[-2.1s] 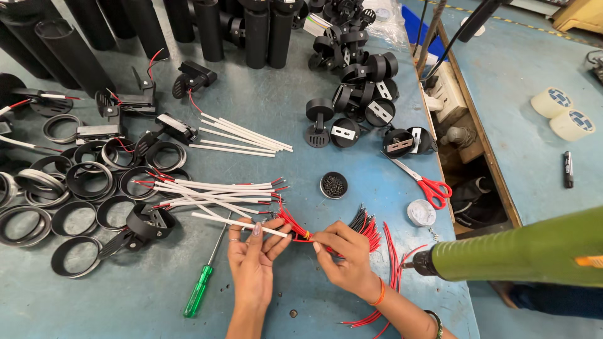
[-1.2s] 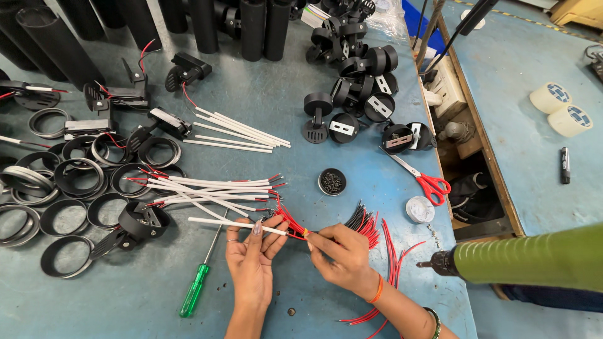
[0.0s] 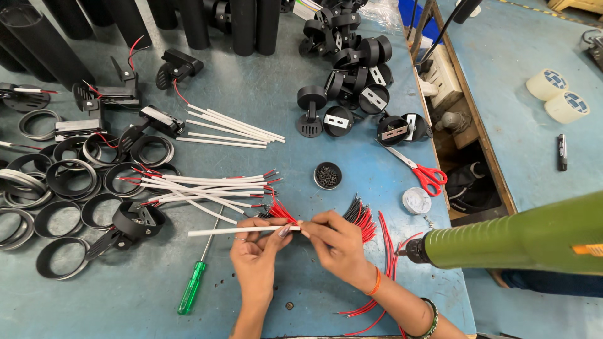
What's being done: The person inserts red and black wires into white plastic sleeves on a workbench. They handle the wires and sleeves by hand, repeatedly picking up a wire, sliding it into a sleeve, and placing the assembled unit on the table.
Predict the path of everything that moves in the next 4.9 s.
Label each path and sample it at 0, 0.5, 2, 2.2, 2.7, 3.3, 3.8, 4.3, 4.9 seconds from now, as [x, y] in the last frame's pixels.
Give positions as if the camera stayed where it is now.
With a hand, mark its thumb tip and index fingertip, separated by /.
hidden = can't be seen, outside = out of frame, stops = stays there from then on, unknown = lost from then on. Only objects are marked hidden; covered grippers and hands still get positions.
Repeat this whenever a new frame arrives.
white plastic sleeve: [243, 230] [222, 237] [228, 238] [231, 237] [234, 240] [208, 191] [193, 193] hidden hidden
red and black wire pair: [298, 228] [274, 226] [228, 238] [231, 237] [230, 241] [208, 191] [190, 194] hidden hidden
left hand: [282, 231]/[269, 223] [258, 228]/[247, 226] [265, 228]/[256, 225] [269, 228]/[261, 226] [269, 230]/[259, 229] [238, 187]/[216, 178] [199, 185]/[223, 191] [242, 157]/[240, 151] [232, 143]/[233, 137]
right hand: [309, 231]/[302, 223] [306, 232]/[303, 216] [305, 237]/[302, 218] [307, 233]/[306, 220] [305, 236]/[303, 227] [314, 228]/[313, 212] [313, 227]/[312, 219] [306, 231]/[307, 222] [296, 239]/[299, 221]

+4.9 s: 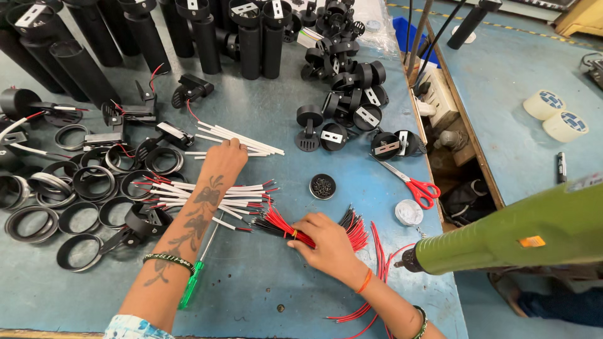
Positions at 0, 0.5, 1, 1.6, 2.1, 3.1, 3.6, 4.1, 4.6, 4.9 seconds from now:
white plastic sleeve: [231, 153] [227, 117] [267, 216] [273, 223] [266, 221] [85, 271] [261, 224] [255, 218] stops
red and black wire pair: hidden hidden hidden hidden hidden [128, 217] [296, 237] [295, 231] [301, 236] [301, 234]
banded bundle of red and black wires: [305, 238] [316, 232] [318, 232] [313, 234] [309, 241] stops
left hand: [237, 156]/[238, 150] [236, 147]/[233, 127] [287, 223]/[286, 224] [287, 225]/[287, 218] [285, 223]/[280, 219] [114, 221]/[109, 230] [284, 225]/[284, 223] [283, 223]/[284, 221] [294, 229]/[286, 217] [288, 225]/[284, 221]
right hand: [290, 244]/[294, 228] [302, 231]/[307, 221] [304, 230]/[304, 218] [301, 232]/[300, 219] [295, 239]/[294, 224] [296, 237]/[297, 227] [293, 244]/[291, 228] [305, 233]/[295, 244] [300, 241]/[299, 232] [305, 237]/[300, 230]

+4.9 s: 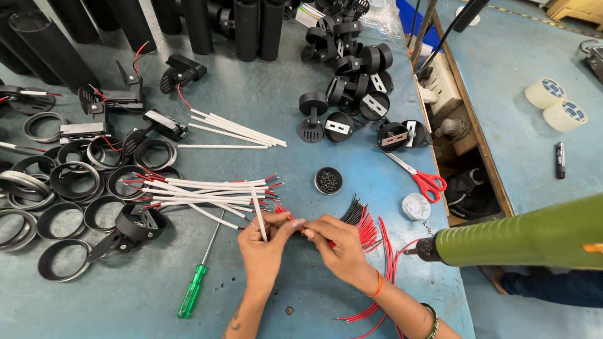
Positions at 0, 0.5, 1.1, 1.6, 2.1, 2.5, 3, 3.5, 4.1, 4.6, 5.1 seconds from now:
white plastic sleeve: [259, 214] [239, 225] [255, 215] [246, 215] [246, 220] [244, 216] [253, 219] [234, 223] [242, 221] [246, 225] [230, 224]
red and black wire pair: [305, 229] [295, 249] [309, 233] [308, 226] [303, 229] [303, 229] [303, 227] [296, 223] [283, 221] [246, 225] [230, 224]
left hand: [291, 220]/[287, 215] [220, 212]/[231, 196] [270, 213]/[288, 210] [275, 215]/[280, 212] [275, 217]/[277, 214] [281, 218]/[282, 215] [296, 226]/[293, 218] [282, 220]/[280, 214] [283, 220]/[282, 213] [287, 221]/[285, 215] [277, 217]/[273, 210]
right hand: [310, 232]/[305, 225] [300, 253]/[295, 248] [310, 233]/[305, 228] [314, 230]/[310, 225] [308, 234]/[304, 230] [312, 234]/[309, 230] [309, 231]/[304, 224] [310, 229]/[305, 218] [307, 232]/[304, 221] [308, 231]/[304, 223] [303, 238]/[302, 219]

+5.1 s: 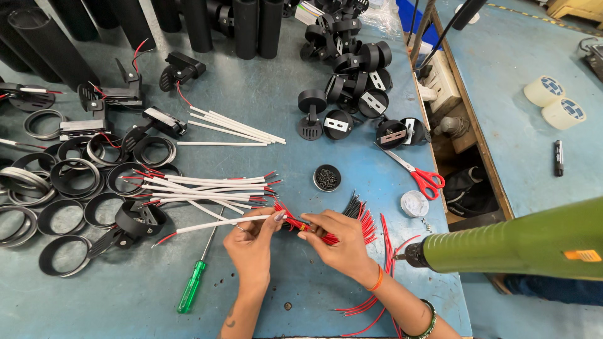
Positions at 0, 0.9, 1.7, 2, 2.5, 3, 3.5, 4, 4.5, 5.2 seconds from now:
white plastic sleeve: [230, 221] [236, 217] [236, 216] [227, 214] [227, 214] [217, 197] hidden hidden hidden hidden
red and black wire pair: [230, 221] [230, 217] [231, 215] [222, 215] [222, 214] [213, 196] hidden hidden hidden hidden
left hand: [277, 215]/[273, 208] [282, 215]/[279, 211] [281, 216]/[279, 215] [272, 212]/[272, 210] [271, 211]/[271, 209] [259, 199]/[260, 199] [225, 192]/[238, 199] [262, 215]/[264, 214] [273, 221]/[273, 218] [279, 223]/[277, 218]
right hand: [303, 235]/[302, 217] [308, 226]/[305, 224] [309, 230]/[310, 230] [305, 236]/[301, 221] [304, 233]/[300, 221] [303, 230]/[299, 217] [301, 236]/[303, 224] [307, 230]/[310, 217] [305, 227]/[308, 215] [296, 237]/[298, 223]

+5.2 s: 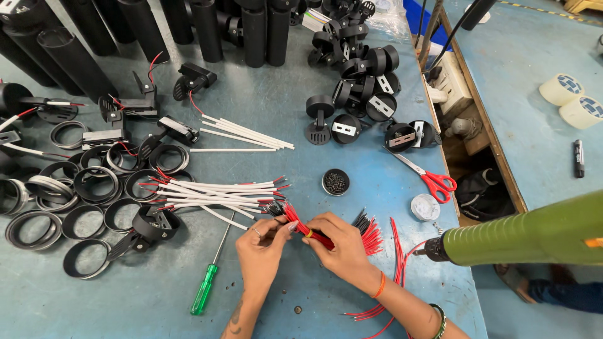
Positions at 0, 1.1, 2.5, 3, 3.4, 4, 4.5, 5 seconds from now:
white plastic sleeve: [233, 150] [233, 150] [240, 146] [315, 180] [285, 184] [273, 178] [307, 189] [316, 200]
red and black wire pair: [287, 224] [256, 275] [320, 217] [325, 221] [319, 232] [309, 219] [313, 227] [319, 238]
left hand: [289, 225]/[287, 221] [189, 242]/[192, 238] [234, 157]/[235, 143] [309, 191]/[306, 184] [285, 188]/[286, 183] [278, 186]/[278, 182] [304, 200]/[300, 198] [315, 215]/[313, 209]
right hand: [305, 239]/[306, 225] [324, 225]/[318, 210] [334, 222]/[324, 209] [333, 225]/[326, 215] [328, 235]/[319, 226] [324, 228]/[314, 214] [316, 228]/[310, 219] [321, 252]/[313, 241]

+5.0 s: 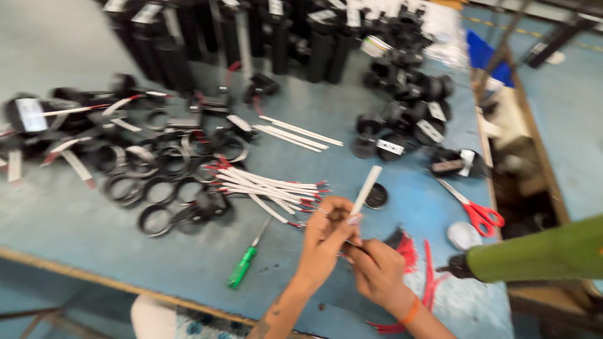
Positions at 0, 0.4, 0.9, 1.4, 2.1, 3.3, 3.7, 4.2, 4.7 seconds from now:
white plastic sleeve: [359, 204] [349, 195] [326, 192] [332, 186] [312, 202] stops
red and black wire pair: [354, 244] [350, 241] [356, 232] [364, 226] [369, 224] [367, 222] [367, 223] [364, 225] [363, 226]
left hand: [355, 220]/[353, 214] [343, 204]/[342, 199] [326, 198]/[327, 190] [350, 217]/[355, 216] [335, 210]/[332, 206] [341, 216]/[337, 210] [343, 217]/[334, 211] [341, 217]/[331, 209] [345, 219]/[336, 212]
right hand: [354, 258]/[348, 246] [348, 257]/[343, 243] [362, 236]/[357, 221] [367, 230]/[366, 222] [374, 228]/[373, 219] [372, 226]/[370, 219] [373, 226]/[372, 211] [370, 229]/[379, 210] [369, 228]/[377, 205]

